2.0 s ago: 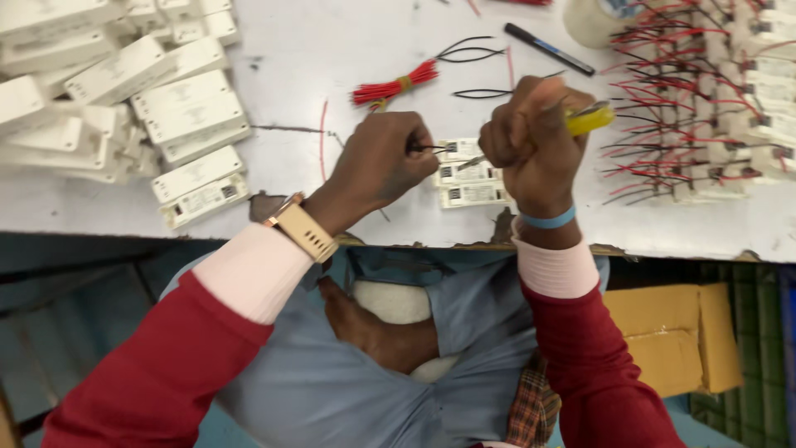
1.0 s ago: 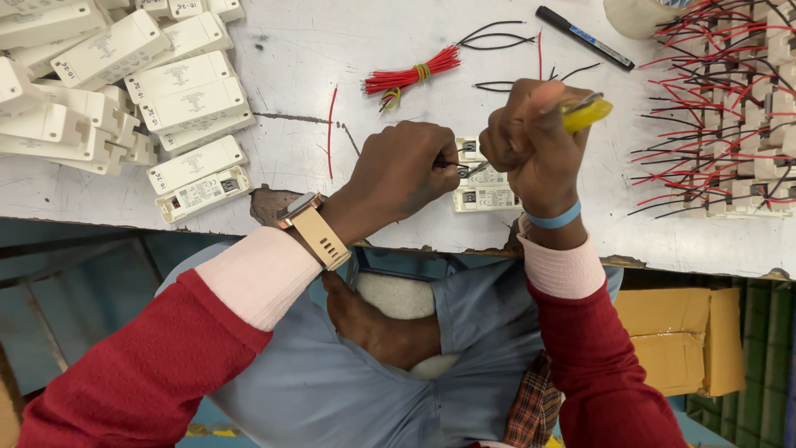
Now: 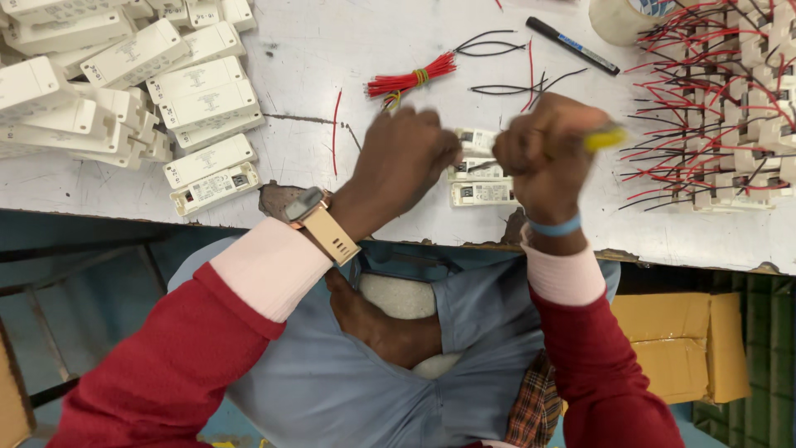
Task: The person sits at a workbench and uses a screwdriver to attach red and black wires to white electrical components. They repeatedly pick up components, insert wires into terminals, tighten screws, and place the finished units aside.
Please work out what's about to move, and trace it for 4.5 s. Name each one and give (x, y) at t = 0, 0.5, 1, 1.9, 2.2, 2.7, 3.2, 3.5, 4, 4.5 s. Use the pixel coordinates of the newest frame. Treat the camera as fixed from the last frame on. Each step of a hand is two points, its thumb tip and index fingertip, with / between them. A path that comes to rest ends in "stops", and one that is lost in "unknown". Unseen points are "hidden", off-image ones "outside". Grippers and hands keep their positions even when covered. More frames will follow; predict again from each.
yellow-handled screwdriver: (547, 149) (558, 164) (554, 171) (543, 177) (544, 176) (590, 151) (551, 159) (552, 156) (552, 159) (618, 160)
short red wire: (335, 132) (335, 132) (335, 132) (335, 132) (335, 132) (352, 113) (452, 180) (453, 184) (463, 188) (473, 194)
left hand: (459, 154)/(451, 152) (462, 191)/(454, 187) (459, 191)/(450, 188) (457, 193)/(449, 189) (470, 186)/(457, 183) (332, 107)/(334, 103) (447, 170)/(444, 158) (446, 180)/(441, 166) (454, 185)/(445, 172) (455, 178)/(439, 176)
right hand: (595, 119)/(541, 156) (620, 134)/(555, 170) (599, 140)/(547, 177) (560, 139)/(536, 177) (560, 145)/(537, 179) (664, 122)/(591, 152) (594, 108)/(551, 159) (587, 113)/(549, 160) (567, 118)/(549, 158) (620, 99)/(607, 150)

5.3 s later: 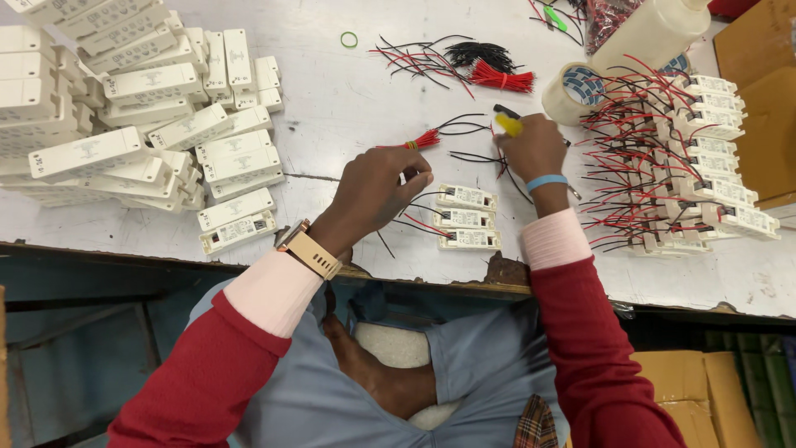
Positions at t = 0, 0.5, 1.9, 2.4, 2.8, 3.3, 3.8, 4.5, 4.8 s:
yellow-handled screwdriver: (537, 152) (530, 149) (515, 171) (502, 164) (544, 146) (495, 148) (488, 146) (485, 154) (527, 103)
short red wire: (496, 143) (497, 145) (437, 122) (450, 150) (418, 186) (427, 188) (429, 184) (432, 193) (433, 196)
left hand: (431, 184)/(426, 183) (427, 243)/(428, 238) (442, 134)/(449, 132) (450, 158)/(449, 151) (422, 185)/(418, 183) (425, 185)/(418, 184) (427, 186)/(418, 181) (435, 189)/(421, 187) (426, 199)/(424, 196)
right hand: (500, 139)/(517, 132) (496, 139)/(515, 129) (471, 133)/(481, 129) (475, 141)/(472, 144) (558, 108)/(551, 137) (490, 97)/(498, 129) (480, 101)/(493, 138) (475, 111)/(484, 140) (517, 50)/(511, 86)

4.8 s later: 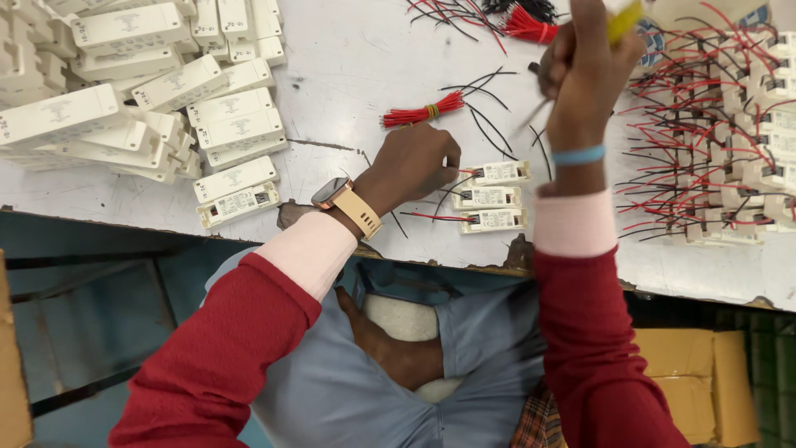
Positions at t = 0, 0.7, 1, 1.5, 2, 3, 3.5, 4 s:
yellow-handled screwdriver: (578, 71) (527, 66) (563, 112) (534, 159) (577, 146) (542, 165) (557, 166) (544, 171)
short red wire: (488, 27) (470, 37) (506, 92) (455, 123) (468, 196) stops
left hand: (451, 174)/(448, 170) (460, 161)/(450, 159) (461, 141)/(457, 137) (465, 106)/(470, 111) (459, 190)/(452, 190) (456, 201)/(445, 202) stops
right hand: (575, 7)/(562, 51) (485, 62)/(500, 51) (520, 100)/(519, 104) (485, 153)/(490, 149) (646, 95)/(595, 128) (591, 121)/(549, 165) (624, 129)/(562, 169) (584, 142)/(547, 176)

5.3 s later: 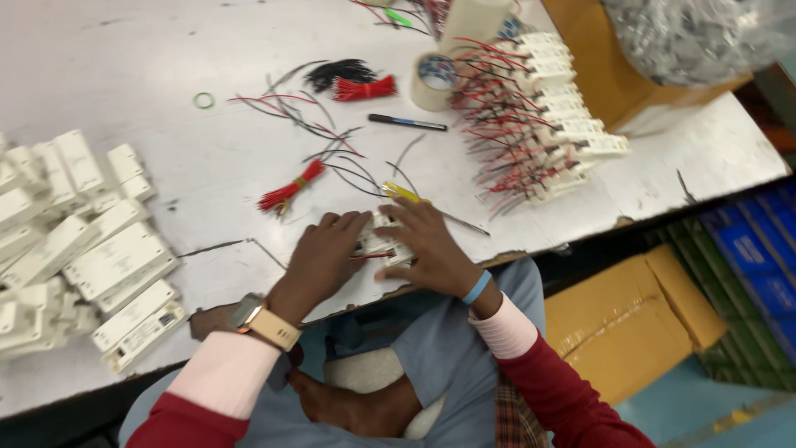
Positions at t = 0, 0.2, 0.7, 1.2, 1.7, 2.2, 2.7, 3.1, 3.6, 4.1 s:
set of three white labelled components: (383, 243) (387, 251) (596, 92) (569, 92) (550, 88) (550, 88) (554, 93) (556, 99) (560, 97) (574, 107)
left hand: (361, 264)/(367, 214) (355, 271)/(373, 219) (354, 253)/(335, 174) (360, 269)/(364, 222) (355, 274)/(359, 235) (353, 279)/(358, 244) stops
right hand: (387, 273)/(381, 229) (391, 293)/(377, 238) (567, 149)/(607, 60) (588, 134)/(554, 83) (576, 119)/(567, 96) (573, 88)/(581, 86) (563, 87)/(586, 78) (551, 97)/(595, 56) (564, 90)/(588, 61) (556, 115)/(604, 64)

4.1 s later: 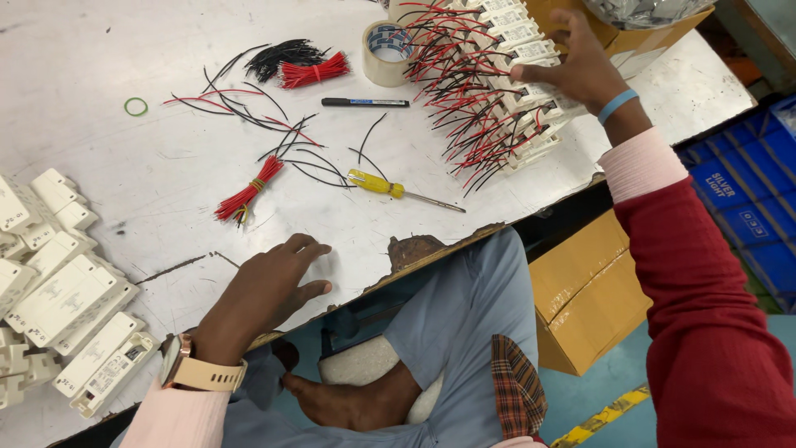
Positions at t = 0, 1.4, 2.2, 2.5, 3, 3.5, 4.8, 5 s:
set of three white labelled components: (532, 68) (545, 82) stops
left hand: (328, 289)/(327, 250) (330, 290)/(329, 250) (330, 292)/(330, 252) (327, 297)/(327, 255) (326, 299)/(328, 256) (329, 302)/(327, 256) (329, 306)/(329, 261) (310, 291)/(306, 260)
right hand: (515, 79)/(558, 17) (557, 133)/(589, 77) (524, 143)/(580, 80) (524, 144)/(575, 81) (522, 146)/(571, 78) (531, 151)/(564, 102) (514, 174)/(562, 116) (523, 182)/(600, 129)

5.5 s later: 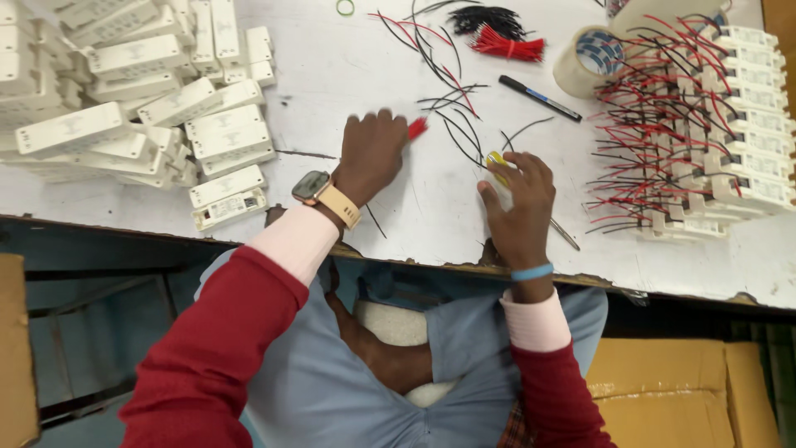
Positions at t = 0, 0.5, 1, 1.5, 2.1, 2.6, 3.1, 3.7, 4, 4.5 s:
yellow-handled screwdriver: (529, 199) (536, 217) stops
stack of white plastic components: (118, 15) (118, 15) (112, 2) outside outside (420, 142) (430, 153) (437, 151) (446, 151) (455, 174)
red wire bundle with yellow band: (396, 137) (379, 119) (365, 136) stops
left hand: (389, 148)/(394, 139) (397, 124)/(395, 101) (378, 121)/(370, 95) (139, 33)/outside (235, 4)/outside (440, 157)/(418, 109) (444, 148)/(429, 135) (433, 139)/(419, 129) (440, 153)/(432, 135) (424, 204)/(407, 162)
right hand: (484, 186)/(494, 168) (467, 152)/(474, 153) (463, 154)/(474, 151) (456, 156)/(467, 155) (452, 151)/(463, 150) (463, 133)/(469, 122) (437, 177)/(460, 134) (443, 173)/(462, 138) (454, 165)/(472, 137) (474, 188)/(483, 152)

